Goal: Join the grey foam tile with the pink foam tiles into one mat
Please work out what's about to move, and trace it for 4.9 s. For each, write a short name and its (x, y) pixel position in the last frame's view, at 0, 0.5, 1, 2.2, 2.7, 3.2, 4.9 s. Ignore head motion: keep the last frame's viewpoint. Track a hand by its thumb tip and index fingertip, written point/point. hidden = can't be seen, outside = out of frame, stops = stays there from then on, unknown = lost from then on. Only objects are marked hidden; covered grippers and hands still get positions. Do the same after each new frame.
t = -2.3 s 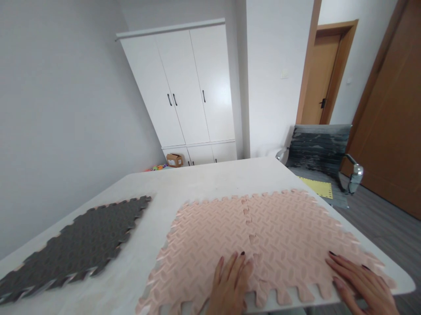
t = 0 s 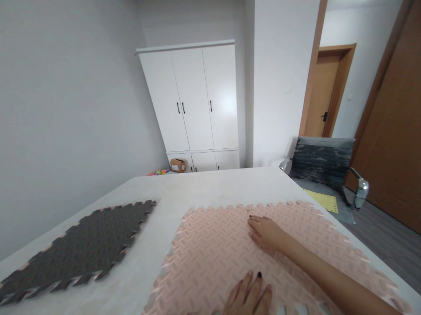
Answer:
grey foam tile: (91, 242) (91, 242) (91, 242) (91, 242) (116, 222) (139, 204) (270, 187)
left hand: (264, 302)/(268, 288) (264, 302)/(268, 291) (231, 305)/(238, 283) (165, 247)/(166, 236) unknown
right hand: (253, 231)/(250, 227) (240, 219)/(243, 213) (298, 222)/(292, 209) (332, 243)/(328, 227) (336, 241)/(329, 228) (338, 238)/(331, 229) (301, 191)/(298, 187)

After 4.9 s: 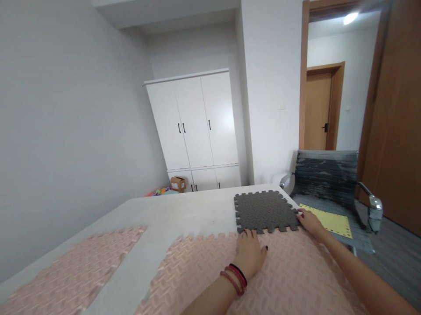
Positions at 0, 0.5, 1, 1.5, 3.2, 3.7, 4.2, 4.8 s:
pink foam tile: (82, 267) (82, 267) (82, 267) (82, 267) (82, 267) (107, 235) (127, 209) (210, 214)
left hand: (267, 247)/(256, 232) (276, 251)/(262, 231) stops
right hand: (299, 215)/(296, 210) (279, 234)/(269, 226) (284, 235)/(275, 228) (291, 236)/(283, 230) (298, 234)/(297, 238) (297, 234)/(296, 237) (296, 233)/(296, 233) (295, 233)/(295, 232)

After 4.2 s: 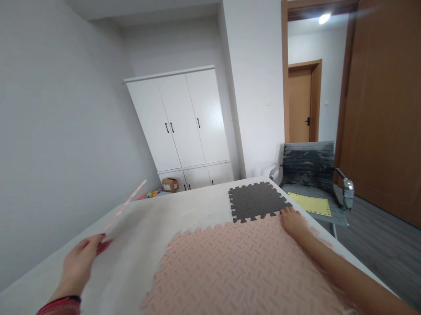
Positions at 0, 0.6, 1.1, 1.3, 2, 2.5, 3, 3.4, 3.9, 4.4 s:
pink foam tile: (122, 211) (206, 208) stops
left hand: (109, 230)/(110, 232) (180, 229)/(181, 228) (175, 231)/(178, 227) (176, 232)/(179, 227) (175, 232)/(176, 229) (177, 231)/(180, 229) (179, 231)/(179, 233) (184, 231)/(185, 230) (180, 237)/(184, 234) (179, 238)/(185, 237)
right hand: (283, 216)/(283, 216) (282, 216)/(282, 215) (271, 215)/(268, 214) (239, 215)/(242, 212) (228, 214)/(231, 210) (232, 221)/(234, 220) (231, 223)/(232, 221) (229, 225)/(230, 226) (232, 227)/(227, 221) (233, 227)/(229, 223)

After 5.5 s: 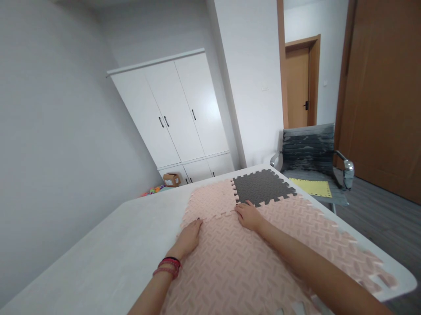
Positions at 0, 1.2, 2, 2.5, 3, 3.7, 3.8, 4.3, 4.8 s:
left hand: (195, 233)/(202, 221) (216, 222)/(222, 223) (225, 215)/(230, 209) (237, 202)/(237, 199) (236, 196)/(235, 193) (235, 186)/(233, 182) (235, 185)/(233, 183) stops
right hand: (239, 216)/(234, 211) (240, 216)/(235, 210) (240, 214)/(235, 207) (239, 213)/(234, 205) (238, 212)/(233, 205) (237, 212)/(231, 204) stops

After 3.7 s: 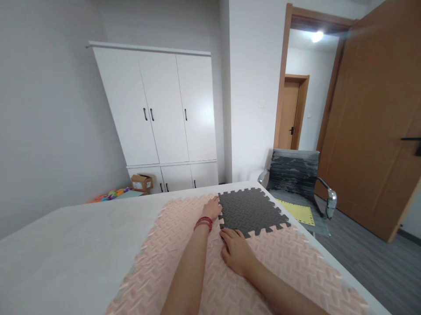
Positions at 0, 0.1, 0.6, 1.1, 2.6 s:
left hand: (222, 206)/(220, 201) (222, 205)/(219, 202) (222, 199)/(218, 197) (222, 201)/(220, 198) (197, 282)/(198, 255)
right hand: (224, 250)/(217, 235) (224, 249)/(217, 234) (223, 245)/(218, 231) (224, 245)/(218, 230) (232, 262)/(219, 244)

